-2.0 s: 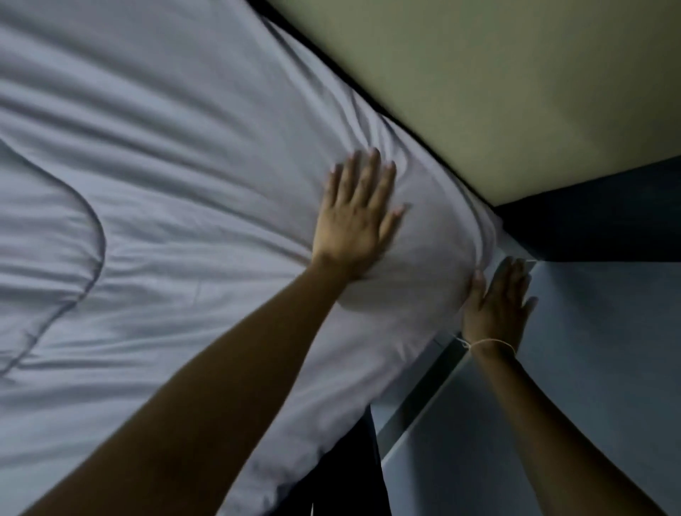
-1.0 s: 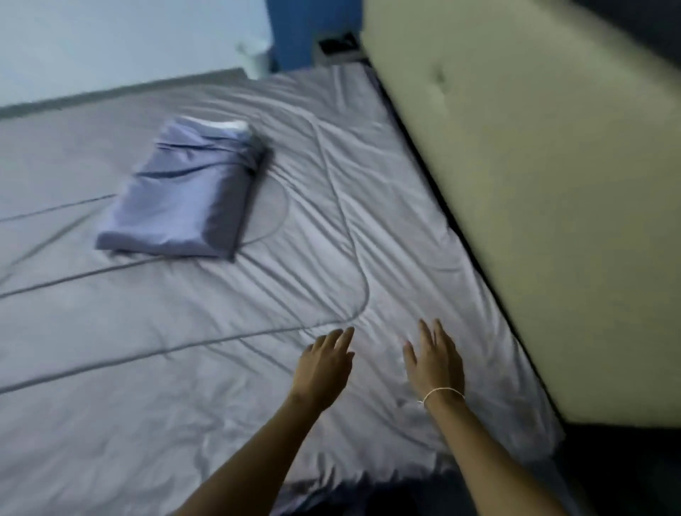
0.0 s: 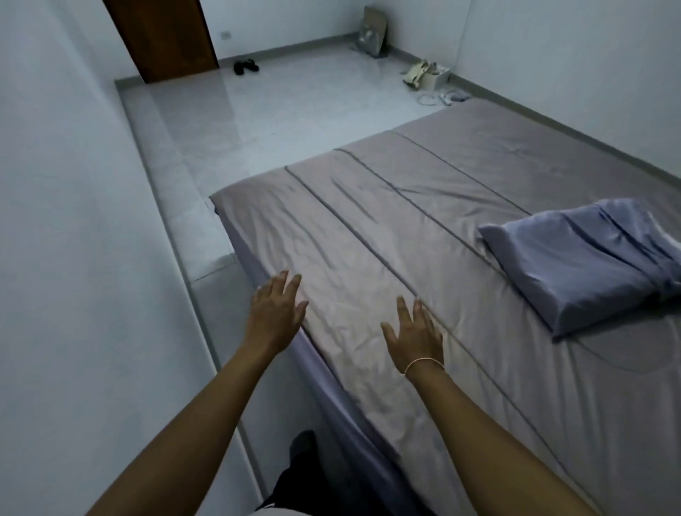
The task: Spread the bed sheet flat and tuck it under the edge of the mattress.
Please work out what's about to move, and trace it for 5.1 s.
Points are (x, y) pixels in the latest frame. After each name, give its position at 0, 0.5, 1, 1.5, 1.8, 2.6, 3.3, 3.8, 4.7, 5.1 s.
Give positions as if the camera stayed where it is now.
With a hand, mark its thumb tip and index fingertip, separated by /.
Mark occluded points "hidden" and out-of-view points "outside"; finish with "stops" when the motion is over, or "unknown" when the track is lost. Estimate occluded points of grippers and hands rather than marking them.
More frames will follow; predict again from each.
grey quilted bed sheet: (479, 277) (479, 277) (479, 277) (479, 277) (479, 277) (479, 277) (296, 181) (285, 185) (286, 188) (298, 206)
left hand: (304, 305)/(294, 281) (244, 230)/(235, 216) (230, 172)/(231, 166) (232, 130)/(237, 129) (242, 131)/(250, 129) (256, 152)/(271, 152) (260, 188)/(277, 189) (247, 185)/(262, 189) (303, 170)/(316, 168) (299, 197)/(311, 201)
right hand: (385, 322)/(402, 296) (294, 227)/(312, 217) (261, 189)/(273, 182) (264, 153)/(277, 154) (263, 156)/(279, 156) (247, 176)/(260, 185) (238, 210)/(238, 218) (224, 211)/(223, 220) (230, 213)/(222, 226) (264, 234)/(264, 247)

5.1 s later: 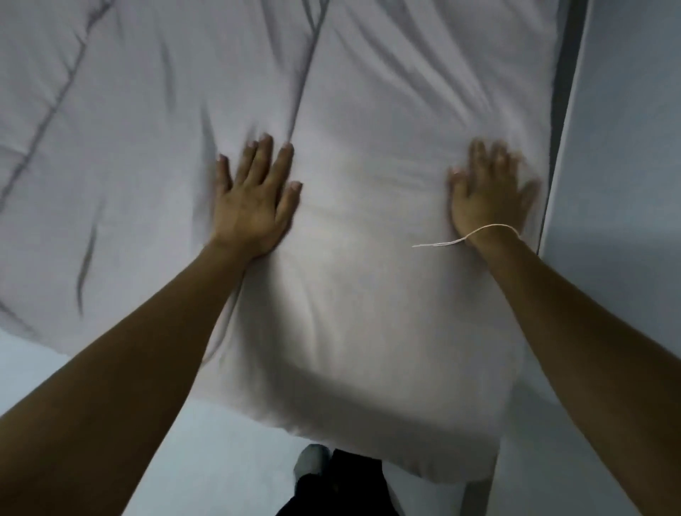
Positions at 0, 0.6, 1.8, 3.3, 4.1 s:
grey quilted bed sheet: (309, 191) (222, 213) (254, 39) stops
left hand: (291, 183)/(282, 146) (245, 396)/(243, 344) outside unknown
right hand: (462, 171)/(485, 144) (399, 393)/(448, 363) (41, 250)/(126, 169) outside outside

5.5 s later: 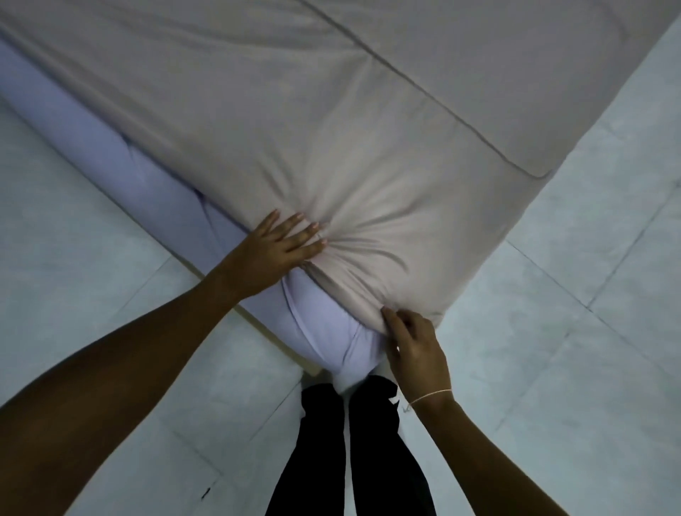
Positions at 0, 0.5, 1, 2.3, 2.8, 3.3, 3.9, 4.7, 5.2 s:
grey quilted bed sheet: (372, 117) (366, 141) (364, 162) (364, 158) (347, 166) (343, 140) outside stops
left hand: (281, 246)/(318, 237) (266, 238)/(266, 214) (313, 241)/(297, 206) (399, 225)/(391, 188) (343, 225)/(338, 191) (317, 303)/(295, 270) (167, 93)/outside unknown
right hand: (388, 341)/(387, 309) (404, 319)/(408, 308) (442, 311)/(429, 326) (479, 247)/(491, 238) (399, 179)/(417, 149) (400, 318)/(421, 286) (377, 7)/outside outside outside

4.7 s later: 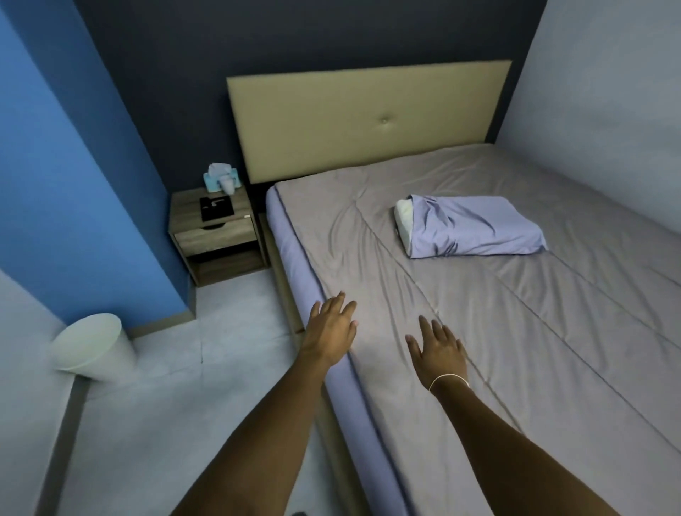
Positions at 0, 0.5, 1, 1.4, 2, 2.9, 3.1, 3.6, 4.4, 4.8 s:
grey quilted bed sheet: (500, 287) (500, 287) (500, 287) (500, 287) (500, 287) (330, 186) (324, 187) (316, 190) (319, 201) (311, 191)
left hand: (354, 317)/(352, 298) (294, 243)/(298, 229) (286, 188)/(287, 187) (270, 169)/(272, 169) (272, 154)/(277, 151) (278, 194)/(290, 192) (277, 188)/(283, 193) (270, 190)/(283, 191) (293, 190)/(300, 186) (281, 182)/(286, 180)
right hand: (410, 336)/(423, 317) (336, 261)/(351, 248) (320, 205)/(331, 197) (305, 179)/(313, 175) (292, 167)/(306, 165) (279, 203)/(289, 200) (285, 202)/(287, 203) (278, 205)/(282, 203) (327, 196)/(339, 195) (281, 202)/(291, 199)

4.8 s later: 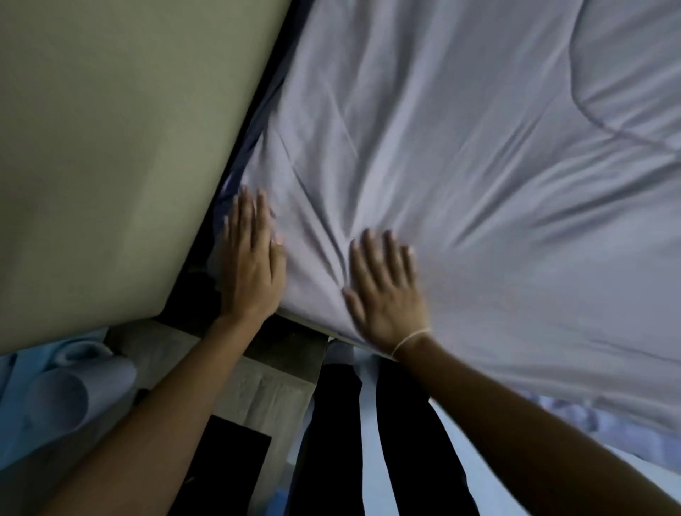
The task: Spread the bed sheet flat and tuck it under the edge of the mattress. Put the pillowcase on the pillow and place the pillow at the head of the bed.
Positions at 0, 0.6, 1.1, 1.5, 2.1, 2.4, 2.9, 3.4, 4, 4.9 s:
grey quilted bed sheet: (479, 191) (452, 201) (462, 188) (484, 211) (513, 220) (516, 191) (516, 190) (507, 192) (558, 170) (558, 170)
left hand: (273, 231)/(257, 194) (288, 235)/(262, 205) (234, 300)/(211, 282) (268, 275)/(226, 257) (221, 292)/(197, 304) (329, 219)/(302, 194) (286, 244)/(253, 216) (373, 182)/(355, 144) (397, 237)/(390, 203) unknown
right hand: (349, 286)/(359, 243) (390, 137)/(397, 92) (313, 319)/(299, 283) (440, 358)/(445, 333) (432, 390)/(425, 383) (492, 252)/(501, 226) (372, 330)/(375, 284) (525, 242)/(548, 205) (541, 326)/(548, 265) outside

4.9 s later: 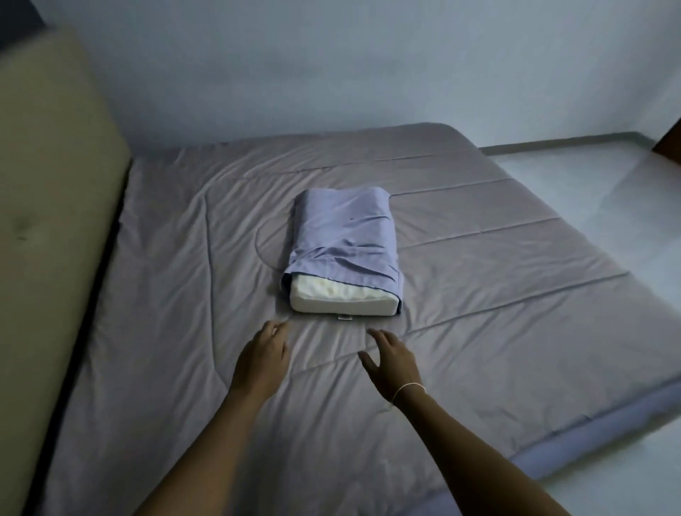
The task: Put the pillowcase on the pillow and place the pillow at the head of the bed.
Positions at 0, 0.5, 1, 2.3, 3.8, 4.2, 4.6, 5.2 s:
lavender pillowcase: (344, 237) (344, 237) (348, 240) (356, 292) (366, 336) (361, 334) (361, 329) (361, 335)
left hand: (283, 341)/(286, 322) (325, 307)/(323, 287) (322, 313)/(318, 278) (287, 379)/(295, 372) (350, 341)/(337, 323) (346, 341)/(334, 325) (341, 306)/(332, 290) (318, 248)/(312, 234)
right hand: (360, 354)/(368, 332) (379, 311)/(385, 288) (369, 317)/(366, 286) (435, 362)/(433, 353) (383, 334)/(386, 314) (354, 282)/(356, 267) (365, 258)/(366, 245) (370, 243)/(378, 232)

